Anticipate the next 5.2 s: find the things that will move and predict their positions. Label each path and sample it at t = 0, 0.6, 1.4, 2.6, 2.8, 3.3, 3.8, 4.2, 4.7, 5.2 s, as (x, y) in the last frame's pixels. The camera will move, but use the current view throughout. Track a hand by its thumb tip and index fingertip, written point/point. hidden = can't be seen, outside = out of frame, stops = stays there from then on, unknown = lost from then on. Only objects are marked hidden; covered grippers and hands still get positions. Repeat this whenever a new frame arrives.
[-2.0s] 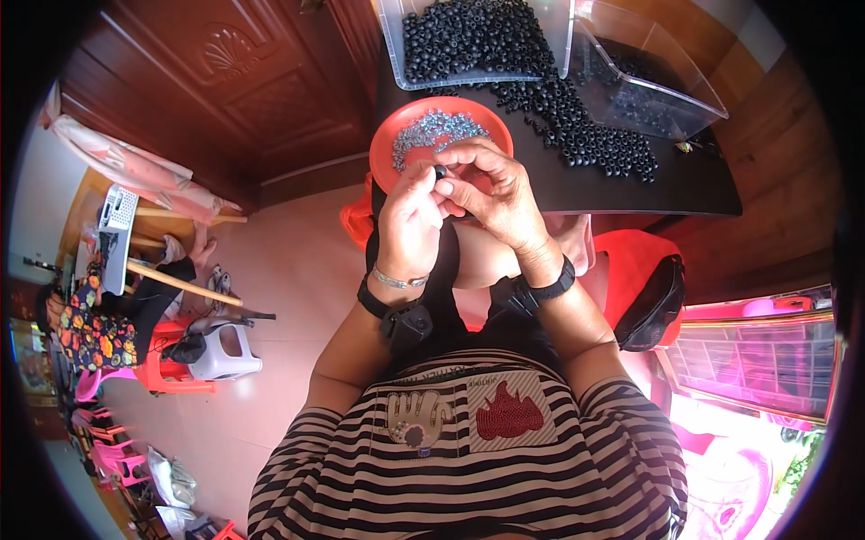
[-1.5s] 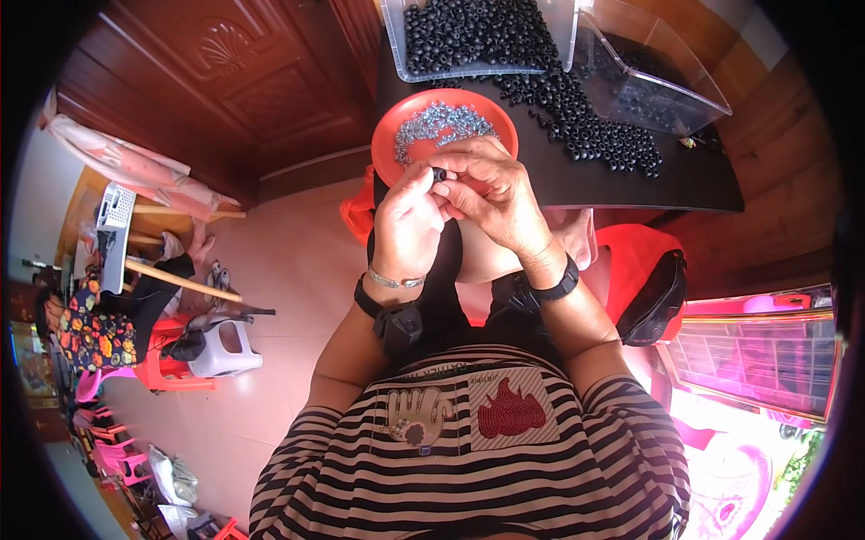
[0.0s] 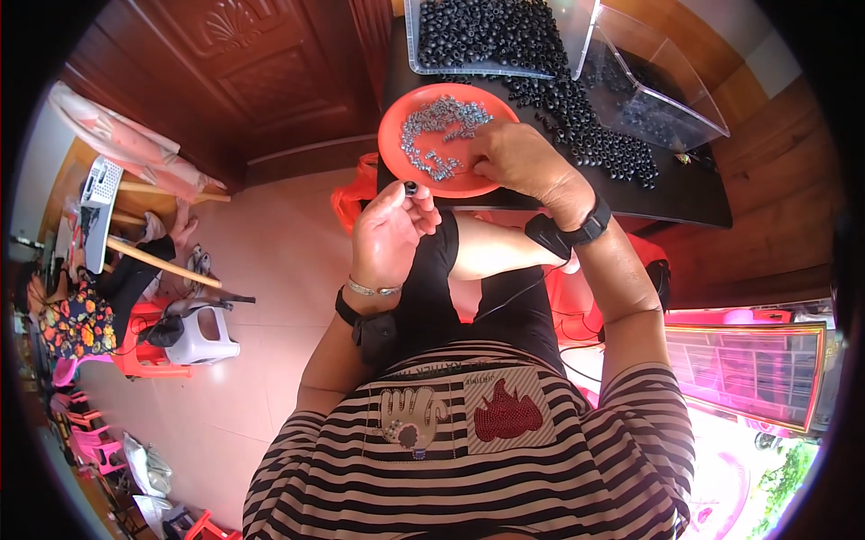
black plastic connector: (409, 188) (424, 184) hidden (431, 193) (441, 191) (442, 186) (446, 191) (446, 190) (453, 194) (454, 200)
small silver metal insert: hidden (465, 136) hidden (442, 139) (443, 168) (444, 176) hidden hidden hidden hidden
left hand: (393, 186)/(417, 197) (404, 181)/(429, 192) (417, 188)/(444, 184) (412, 190)/(438, 201) (419, 187)/(449, 198) (421, 182)/(450, 195) (426, 191)/(451, 196) (426, 188)/(453, 196) (433, 192)/(455, 187) (438, 197)/(457, 189)
right hand: (484, 169)/(479, 162) (474, 138)/(464, 139) (449, 205)/(443, 193) (459, 144)/(445, 134) (462, 169)/(445, 153) (463, 176)/(449, 164) (463, 188)/(453, 185) (460, 187)/(451, 178) (455, 212)/(454, 182) (457, 213)/(460, 187)

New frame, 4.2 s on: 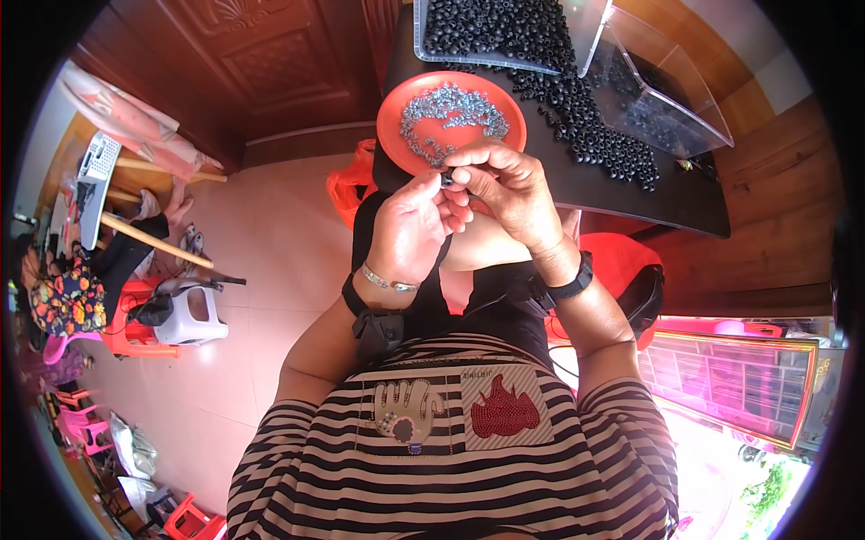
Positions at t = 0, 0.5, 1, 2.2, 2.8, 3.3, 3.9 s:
black plastic connector: (446, 178) (453, 183) (453, 188) (537, 155) (493, 171) (487, 170) hidden
left hand: (426, 175)/(452, 184) (432, 179)/(455, 176) (437, 184)/(457, 178) (343, 195)/(367, 193) (354, 233)/(354, 231) (359, 246)/(357, 249) (353, 254)/(357, 258)
right hand: (460, 175)/(451, 165) (453, 201)/(454, 170) (455, 202)/(460, 176) (530, 173)/(542, 143) (482, 189)/(494, 157) (477, 187)/(493, 159) (680, 33)/(691, 21)

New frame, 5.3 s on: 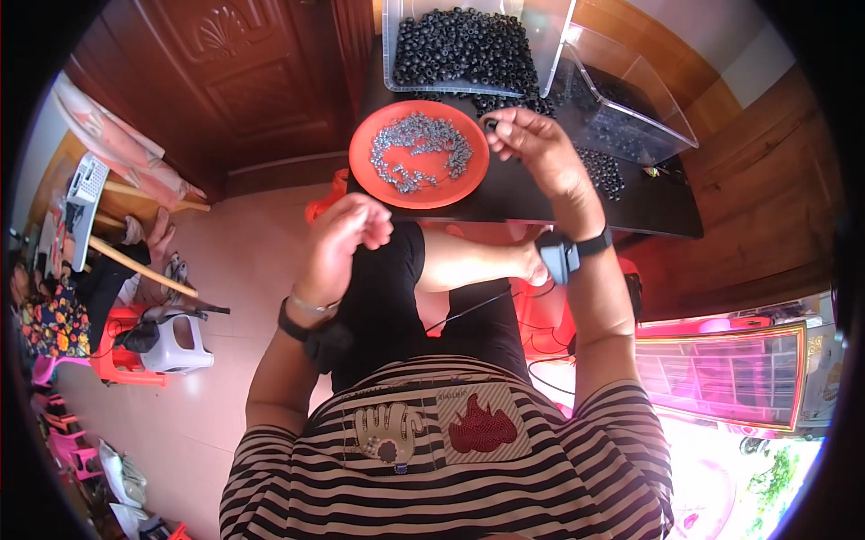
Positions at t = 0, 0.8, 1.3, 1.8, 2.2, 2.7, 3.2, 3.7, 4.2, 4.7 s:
black plastic connector: (491, 126) (437, 206) (426, 238) (414, 249) (411, 248) (385, 251) (389, 245) (410, 219) (412, 222) (411, 226)
left hand: (357, 207)/(377, 217) (418, 203)/(442, 204) (410, 235)/(430, 234) (400, 244)/(421, 246) (398, 245)/(415, 250) (372, 250)/(388, 255) (376, 244)/(393, 250) (395, 217)/(415, 217) (399, 218)/(421, 215) (394, 225)/(417, 226)
right hand: (500, 125)/(483, 120) (444, 220)/(437, 197) (429, 251)/(425, 226) (418, 263)/(412, 239) (442, 180)/(431, 176) (445, 160)/(441, 155) (431, 186)/(430, 178) (422, 220)/(418, 207) (423, 233)/(418, 221) (437, 213)/(431, 194)

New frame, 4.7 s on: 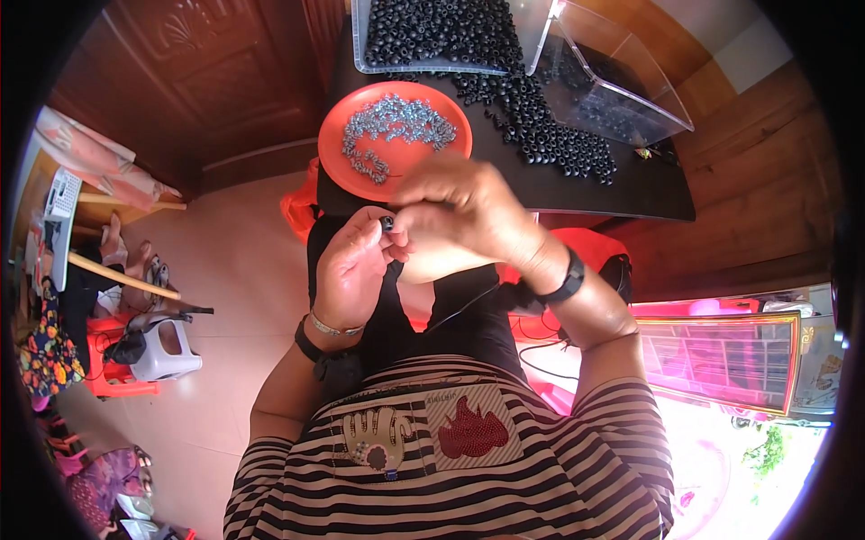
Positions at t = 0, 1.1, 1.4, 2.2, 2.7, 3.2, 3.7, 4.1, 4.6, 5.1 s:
black plastic connector: (387, 223) (384, 221) (402, 224) (401, 232) (406, 233) (405, 232) (406, 229) (408, 229) (396, 236) hidden
small black cap: hidden (454, 171) (444, 191) (435, 206) (414, 232) hidden hidden hidden hidden hidden
left hand: (368, 222)/(393, 222) (364, 221)/(389, 228) (384, 224)/(409, 231) (382, 230)/(406, 237) (387, 229)/(416, 230) (386, 230)/(410, 232) (392, 229)/(412, 228) (392, 228)/(412, 225) (383, 234)/(401, 235) (368, 232)/(394, 233)
right hand: (414, 207)/(406, 187) (466, 166)/(454, 156) (458, 192)/(441, 174) (448, 205)/(434, 194) (419, 229)/(411, 220) (403, 252)/(411, 222) (407, 244)/(416, 221) (412, 240)/(418, 217) (403, 244)/(406, 224) (619, 41)/(623, 27)

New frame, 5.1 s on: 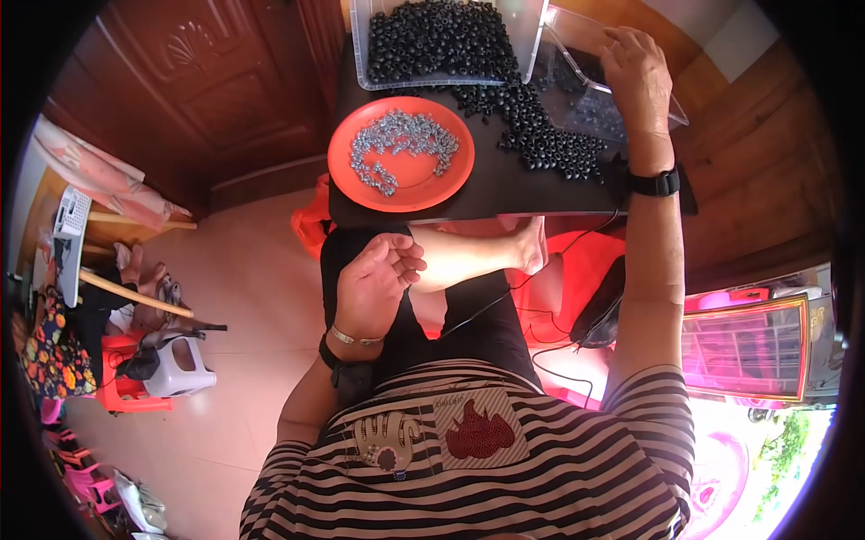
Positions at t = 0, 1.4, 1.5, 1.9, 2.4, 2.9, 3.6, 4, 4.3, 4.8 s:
black plastic connector: hidden (396, 187) (395, 193) (399, 215) (397, 230) hidden hidden hidden hidden (346, 152)
left hand: (378, 243)/(403, 243) (383, 186)/(414, 197) (382, 191)/(411, 201) (382, 212)/(406, 220) (382, 225)/(402, 235) (391, 98)/(397, 120) (405, 98)/(410, 116) (397, 106)/(402, 121) (392, 111)/(395, 129) (334, 153)/(350, 161)
right hand: (605, 42)/(608, 27) (407, 186)/(398, 183) (406, 193)/(396, 190) (410, 212)/(403, 209) (412, 226)/(407, 220) (412, 108)/(406, 104) (430, 108)/(426, 100) (414, 115)/(416, 106) (410, 125)/(415, 112) (429, 137)/(424, 132)

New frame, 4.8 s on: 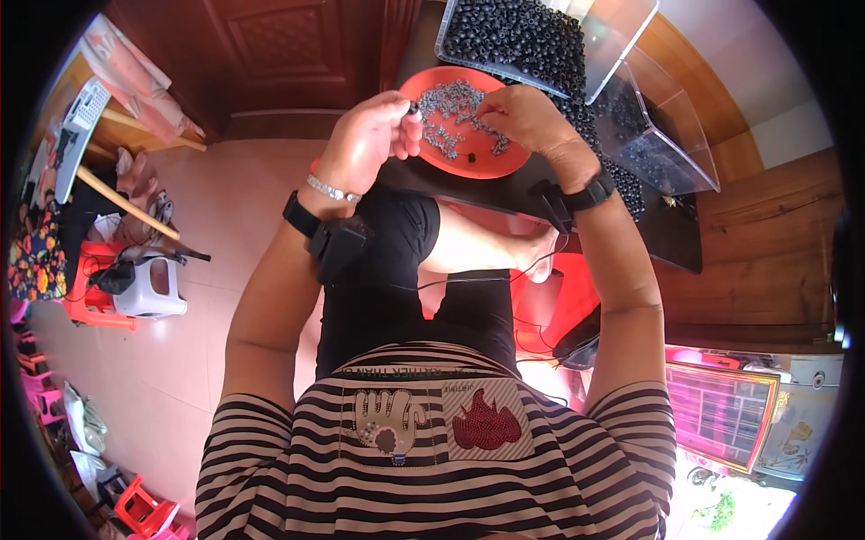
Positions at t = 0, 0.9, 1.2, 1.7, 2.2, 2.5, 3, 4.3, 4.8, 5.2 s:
black plastic connector: (412, 108) (432, 145) (467, 163) (476, 174) (469, 176) (454, 190) (432, 212) (442, 212) stops
small black cap: (472, 158) (472, 158) (472, 158) (472, 158) (472, 158) (472, 158) (472, 158) (452, 203) (457, 202) (467, 193)
small silver metal insert: hidden (477, 106) (478, 149) (485, 166) hidden hidden hidden hidden hidden hidden
left hand: (400, 104)/(412, 118) (416, 137)/(434, 153) (448, 155)/(471, 168) (457, 162)/(480, 177) (449, 165)/(467, 177) (440, 197)/(462, 204) (419, 204)/(433, 219) (424, 202)/(444, 215) stops
right hand: (487, 122)/(482, 115) (488, 105)/(476, 104) (497, 146)/(480, 136) (499, 163)/(485, 158) (473, 191)/(474, 170) (456, 223)/(459, 201) (493, 145)/(495, 140) (462, 212)/(461, 198) (464, 213)/(459, 199) (483, 195)/(465, 176)

